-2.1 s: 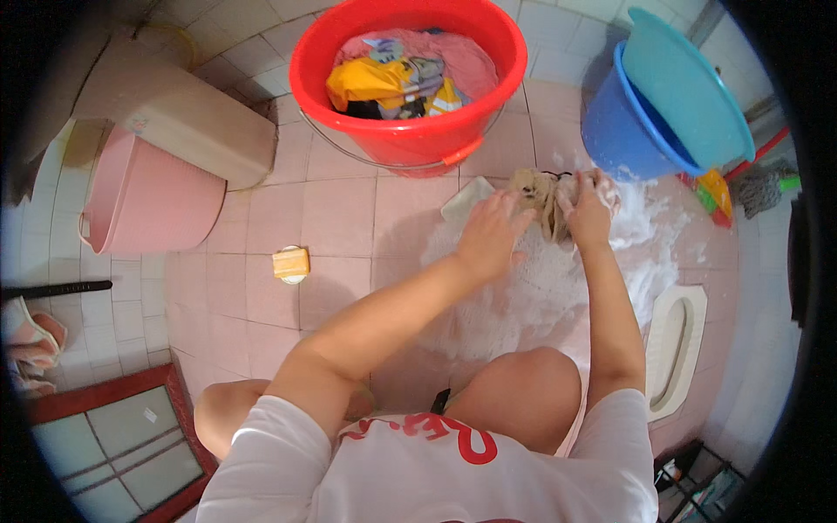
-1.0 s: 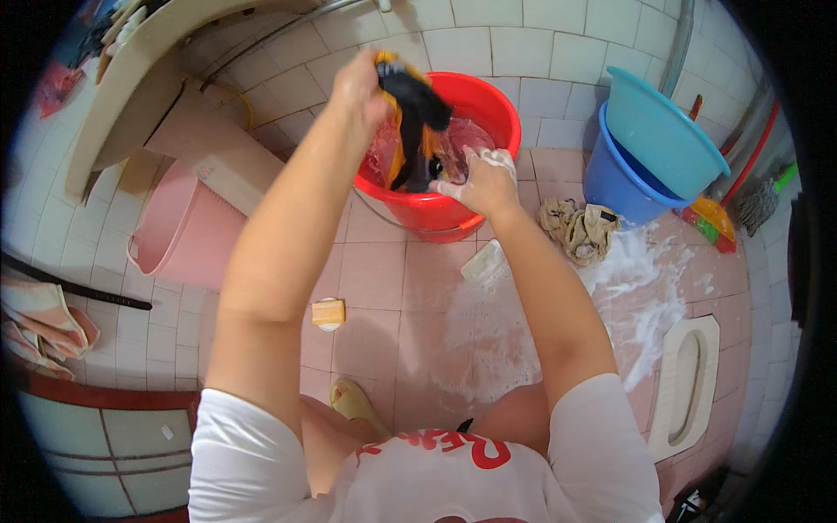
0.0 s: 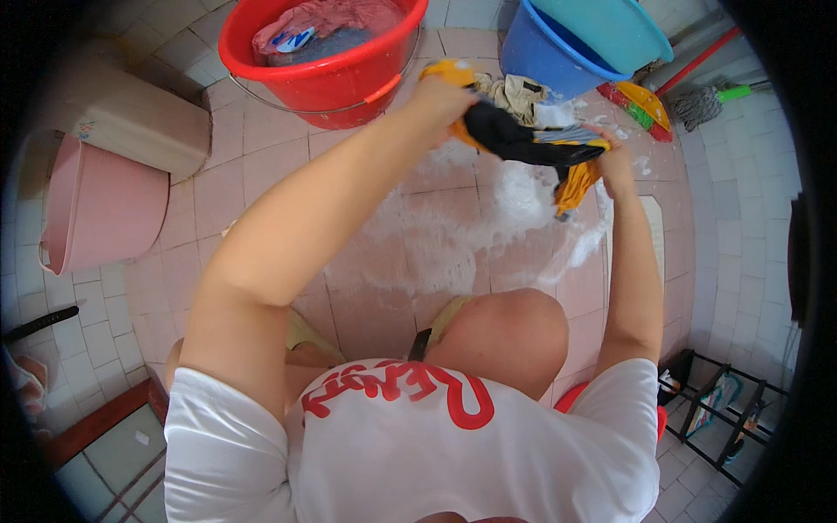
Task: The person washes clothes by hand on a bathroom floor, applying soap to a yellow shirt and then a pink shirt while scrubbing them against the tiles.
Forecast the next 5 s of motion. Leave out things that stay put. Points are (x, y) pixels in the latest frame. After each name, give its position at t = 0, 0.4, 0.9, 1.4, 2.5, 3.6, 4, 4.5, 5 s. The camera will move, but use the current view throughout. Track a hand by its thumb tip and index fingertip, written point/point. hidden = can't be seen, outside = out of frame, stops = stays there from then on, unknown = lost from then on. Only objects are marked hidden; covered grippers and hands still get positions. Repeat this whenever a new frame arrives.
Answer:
yellow, gray and black shirt: (523, 139) (435, 196) (434, 202) (445, 220) (434, 251) (448, 239) (457, 232) (459, 232) (464, 239)
yellow soap bar: (241, 231) (241, 231) (241, 231) (241, 231) (272, 228) (447, 192) (436, 230) (534, 198) (526, 171)
left hand: (473, 95)/(469, 86) (324, 153)/(326, 151) (379, 260)/(368, 253) (370, 263)/(373, 250) (391, 278)/(388, 263) (361, 269)/(360, 258) (371, 264)/(362, 255) (376, 256)/(367, 241) (370, 275)/(369, 265)
right hand: (586, 148)/(581, 128) (530, 197)/(531, 191) (547, 224)/(541, 208) (500, 217)/(505, 187) (305, 235)/(273, 225) (435, 209)/(436, 201) (428, 241)/(437, 234) (515, 198)/(523, 194) (511, 178)/(518, 165)

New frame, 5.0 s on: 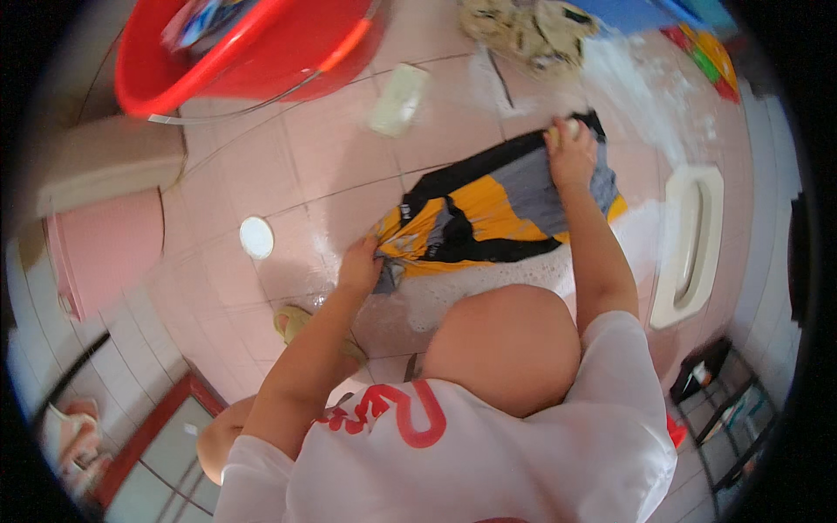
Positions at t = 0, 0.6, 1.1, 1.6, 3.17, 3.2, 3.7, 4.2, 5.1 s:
yellow, gray and black shirt: (490, 209) (505, 191) (479, 216) (487, 209) (512, 202) (509, 201) (497, 207) (498, 212) (491, 204)
yellow soap bar: (570, 128) (262, 246) (255, 234) stops
white scrub brush with red bristles: (398, 99) (398, 99) (449, 102) (566, 139) (616, 209) (599, 198) (583, 169) (585, 154) (602, 200)
left hand: (379, 260)/(378, 247) (402, 237)/(387, 219) (395, 256)/(381, 236) (370, 249)/(366, 242) (392, 247)/(379, 233) (397, 250)/(382, 232) (386, 246)/(371, 243) (365, 242)/(357, 238) (360, 258)/(356, 236)
right hand: (551, 134)/(560, 117) (267, 245)/(248, 244) (454, 113)/(427, 85) (552, 146)/(563, 118) (574, 202)/(592, 184) (571, 198)/(590, 181) (556, 174)/(578, 156) (557, 164)/(572, 142) (579, 209)/(596, 187)

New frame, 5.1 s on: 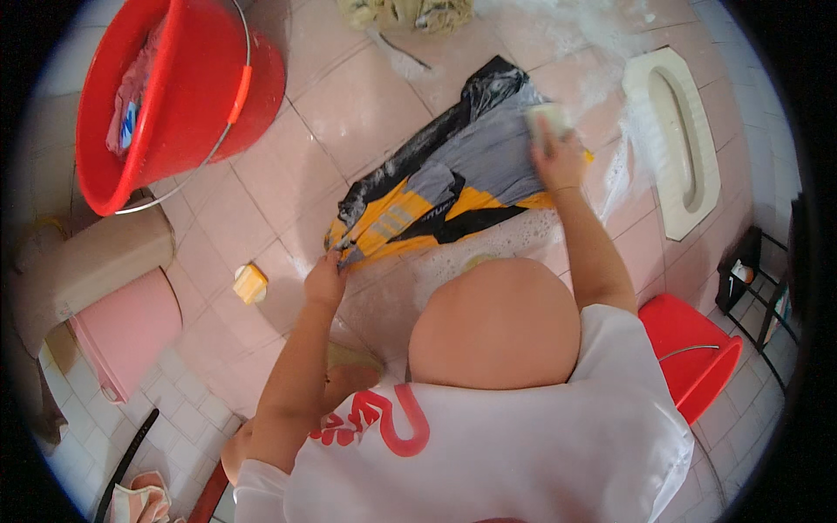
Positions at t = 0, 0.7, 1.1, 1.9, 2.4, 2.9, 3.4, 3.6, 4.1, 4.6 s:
yellow, gray and black shirt: (451, 177) (467, 176) (469, 173) (454, 163) (449, 169) (457, 160) (458, 161) (459, 167) (458, 173) (449, 182)
white scrub brush with red bristles: (547, 124) (583, 164) (602, 163) (511, 90) (506, 86) (546, 113) (558, 137) (477, 144) (509, 109) (478, 93)
left hand: (347, 273)/(337, 255) (365, 252)/(355, 235) (385, 229)/(388, 220) (355, 244)/(352, 251) (344, 255)/(340, 261) (352, 256)/(343, 265) (358, 257)/(349, 253) (374, 248)/(365, 242) (367, 258)/(358, 256) (349, 265)/(344, 267)
right hand: (534, 144)/(541, 115) (570, 170)/(585, 172) (609, 150)/(587, 143) (493, 105)/(499, 82) (498, 104)/(498, 75) (532, 128)/(538, 103) (543, 150)/(552, 128) (460, 167)/(469, 143) (492, 127)/(504, 103) (469, 113)/(472, 83)

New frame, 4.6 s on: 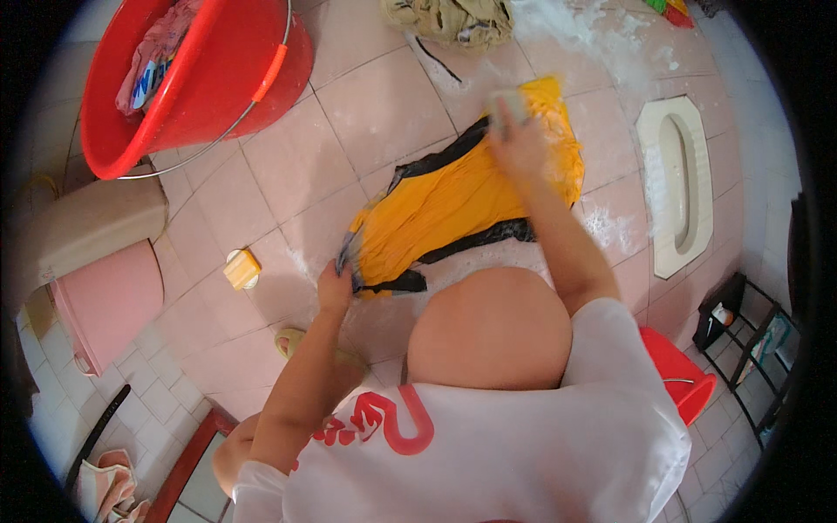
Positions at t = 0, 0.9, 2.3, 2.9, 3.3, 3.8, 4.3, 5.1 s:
yellow, gray and black shirt: (460, 194) (456, 192) (467, 176) (454, 196) (470, 188) (471, 188) (470, 190) (483, 188)
white scrub brush with red bristles: (506, 112) (505, 107) (429, 219) (472, 130) (376, 227) (379, 231) (387, 233) (606, 178)
left hand: (349, 262)/(342, 263) (328, 279)/(326, 279) (341, 284)/(328, 278) (335, 289)/(326, 288) (340, 292)/(332, 289) (338, 300)/(331, 294) (363, 287)/(356, 266) (354, 274)/(345, 272)
right hand: (494, 130)/(502, 101) (495, 127)/(498, 99) (448, 225)/(451, 205) (463, 155)/(473, 145) (396, 224)/(393, 207) (403, 213)/(406, 192) (410, 232)/(408, 208) (575, 179)/(591, 165)

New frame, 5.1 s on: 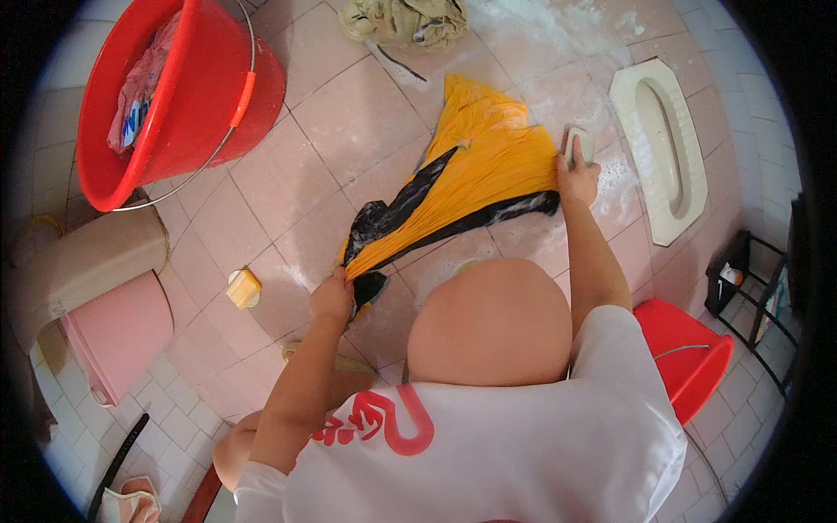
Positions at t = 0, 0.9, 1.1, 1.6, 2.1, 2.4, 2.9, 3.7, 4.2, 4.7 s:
yellow, gray and black shirt: (464, 180) (443, 180) (436, 181) (440, 194) (448, 191) (441, 183) (371, 218) (374, 191) (352, 30) (352, 30)
pink shirt: (141, 85) (141, 85) (141, 85) (141, 85) (141, 85) (141, 85) (141, 85) (141, 85) (141, 85) (172, 58)
white scrub brush with red bristles: (578, 148) (505, 127) (494, 112) (457, 96) (491, 66) (227, 217) stops
left hand: (349, 282)/(341, 281) (344, 288)/(337, 287) (345, 287)/(338, 284) (350, 288)/(343, 284) (349, 286)/(344, 277) (340, 273)/(325, 272) (340, 181)/(378, 173) (334, 177)/(359, 174) (147, 153)/(128, 161) (138, 105)/(143, 101)
right hand: (553, 157)/(568, 141) (494, 149)/(495, 127) (479, 132)/(484, 112) (452, 119)/(455, 94) (477, 88)/(490, 64) (401, 243)/(373, 192) (367, 316)/(337, 290) (353, 166)/(355, 168) (247, 31)/outside (166, 82)/(193, 73)

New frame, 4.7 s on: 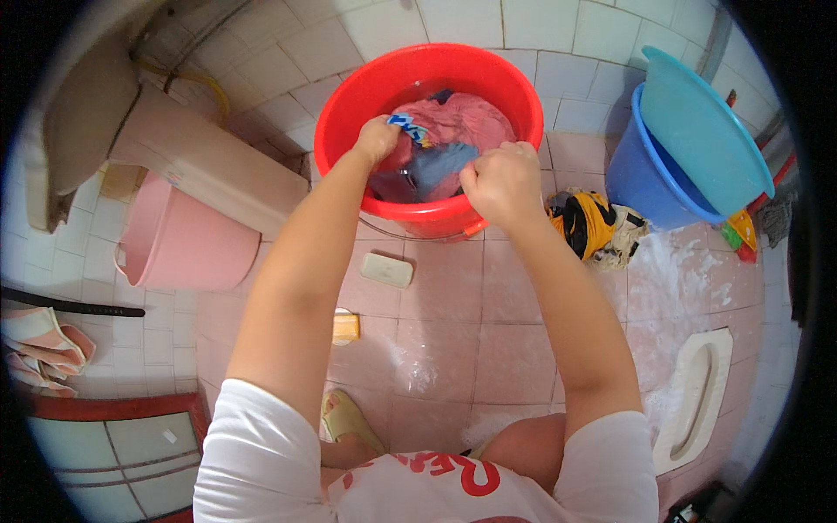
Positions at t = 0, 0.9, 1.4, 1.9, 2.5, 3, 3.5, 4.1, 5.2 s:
pink shirt: (451, 124) (531, 20) (755, 273) (592, 356) (545, 323) (560, 328) (559, 316) (566, 337) (489, 339)
right hand: (471, 165)/(485, 176) (612, 25)/(598, 21) unknown

